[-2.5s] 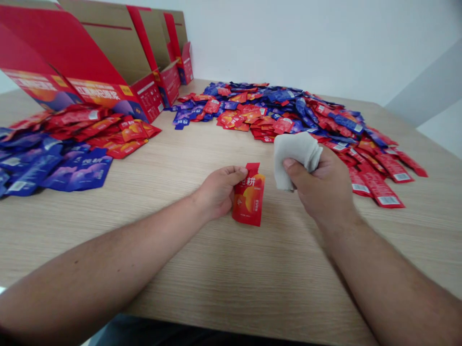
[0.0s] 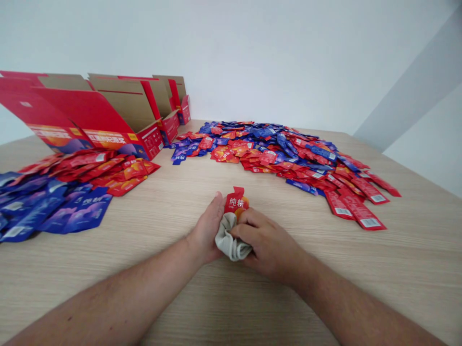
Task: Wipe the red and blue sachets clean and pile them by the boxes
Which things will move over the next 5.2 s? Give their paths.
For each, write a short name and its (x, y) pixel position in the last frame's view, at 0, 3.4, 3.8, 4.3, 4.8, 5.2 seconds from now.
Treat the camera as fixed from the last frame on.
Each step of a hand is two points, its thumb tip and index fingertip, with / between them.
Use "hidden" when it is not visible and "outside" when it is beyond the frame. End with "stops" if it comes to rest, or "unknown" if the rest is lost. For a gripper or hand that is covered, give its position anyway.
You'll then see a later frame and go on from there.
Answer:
white wiping cloth: (231, 239) (253, 217) (250, 216) (246, 215) (246, 214) (267, 192)
red sachet: hidden hidden hidden hidden (223, 152) (225, 206)
right hand: (240, 243)/(232, 238) (250, 217)/(253, 215) (249, 215)/(248, 213) (247, 218)/(242, 213) (247, 216)/(242, 210) (263, 195)/(261, 189)

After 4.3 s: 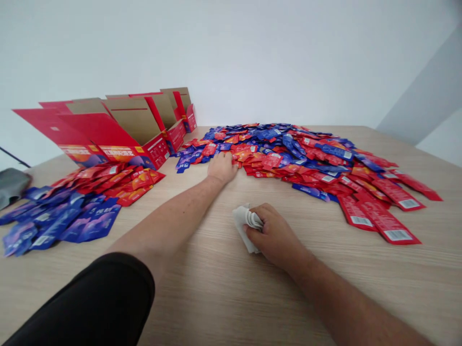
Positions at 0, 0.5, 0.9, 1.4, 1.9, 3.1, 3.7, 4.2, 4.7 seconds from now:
white wiping cloth: (247, 225) (246, 225) (268, 200) (248, 222) (244, 225) (242, 224) stops
red sachet: hidden (223, 158) (223, 216) (231, 227) (229, 235) (227, 239) stops
left hand: (236, 165)/(232, 160) (218, 152)/(218, 153) (218, 192)/(215, 192) (235, 205)/(242, 211) (228, 204)/(247, 211) (227, 208)/(246, 219) stops
right hand: (248, 228)/(243, 223) (247, 227)/(243, 220) (263, 203)/(263, 197) (246, 223)/(246, 217) (241, 233)/(237, 228) (243, 234)/(238, 228) stops

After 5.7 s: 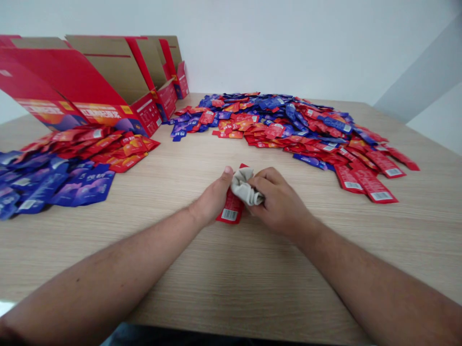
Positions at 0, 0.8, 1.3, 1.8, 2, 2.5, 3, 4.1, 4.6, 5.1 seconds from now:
white wiping cloth: (245, 188) (244, 194) (246, 190) (246, 191) (243, 195) (249, 187) (241, 200) (236, 210) (239, 203) (237, 206)
red sachet: (232, 202) (232, 205) (233, 202) (232, 201) (231, 205) (233, 198) (234, 196) (234, 189) stops
left hand: (231, 164)/(253, 181) (232, 163)/(253, 180) (233, 164)/(253, 181) (232, 164)/(252, 179) (233, 164)/(253, 181) (232, 164)/(252, 177) (229, 170)/(250, 173) (222, 168)/(247, 171) stops
right hand: (250, 198)/(243, 191) (250, 200)/(243, 193) (249, 202)/(242, 195) (249, 201)/(243, 194) (248, 202)/(242, 196) (250, 198)/(245, 192) (243, 208)/(239, 204) (241, 218)/(234, 212) stops

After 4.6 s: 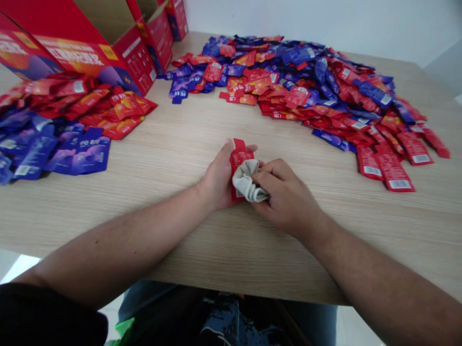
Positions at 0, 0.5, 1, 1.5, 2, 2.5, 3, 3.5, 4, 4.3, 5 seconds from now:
white wiping cloth: (248, 183) (246, 185) (242, 189) (243, 200) (261, 169) (266, 161) (272, 158) (243, 197) (281, 155) (284, 154) (267, 160)
red sachet: (240, 167) (241, 164) (243, 162) (245, 167) (245, 179) (246, 188) (247, 184) (246, 167) (239, 184) (241, 189) (249, 185)
left hand: (230, 140)/(257, 148) (231, 139)/(258, 147) (232, 140)/(258, 148) (238, 142)/(261, 147) (249, 155)/(266, 151) (248, 147)/(273, 162) (247, 148)/(267, 166) (239, 142)/(263, 152) (242, 135)/(251, 159) (249, 131)/(248, 167) (247, 150)/(269, 156)
right hand: (250, 195)/(245, 190) (250, 195)/(244, 189) (248, 197)/(242, 193) (249, 202)/(242, 198) (259, 186)/(254, 181) (262, 174)/(260, 168) (270, 167)/(268, 160) (245, 203)/(241, 197) (275, 159)/(282, 153) (277, 158)/(286, 153) (262, 169)/(263, 164)

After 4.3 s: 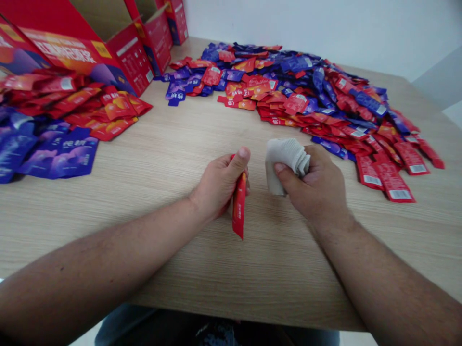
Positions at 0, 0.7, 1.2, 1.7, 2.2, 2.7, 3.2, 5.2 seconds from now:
white wiping cloth: (284, 161) (267, 167) (245, 195) (245, 196) (258, 176) (273, 157) (243, 207) (282, 163)
red sachet: (240, 199) (248, 194) (242, 183) (239, 173) (242, 197) (246, 194) (243, 176) hidden
left hand: (248, 137)/(246, 174) (246, 156)/(269, 163) (239, 153)/(265, 165) (231, 148)/(257, 158) (245, 153)/(270, 162) (248, 156)/(273, 168) (235, 149)/(257, 156) unknown
right hand: (277, 165)/(287, 161) (262, 176)/(262, 171) (247, 200)/(244, 195) (243, 212)/(238, 206) (257, 183)/(256, 178) (266, 169)/(267, 163) (245, 214)/(241, 210) (277, 159)/(281, 164)

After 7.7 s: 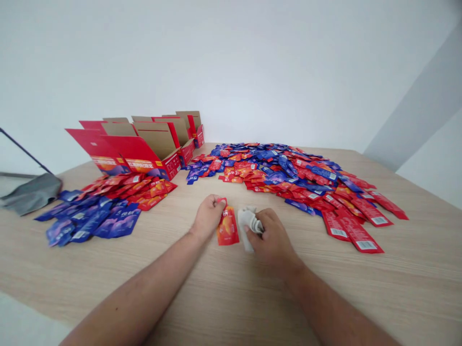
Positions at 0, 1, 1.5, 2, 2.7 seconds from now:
white wiping cloth: (248, 225) (252, 225) (243, 238) (247, 233) (244, 237)
red sachet: (227, 225) (242, 244) (235, 241) stops
left hand: (226, 199)/(222, 203) (244, 223)/(256, 225) (237, 213)/(251, 223) (235, 214)/(251, 222) (232, 216)/(250, 223)
right hand: (249, 229)/(247, 226) (250, 224)/(253, 224) (245, 240)/(241, 239) stops

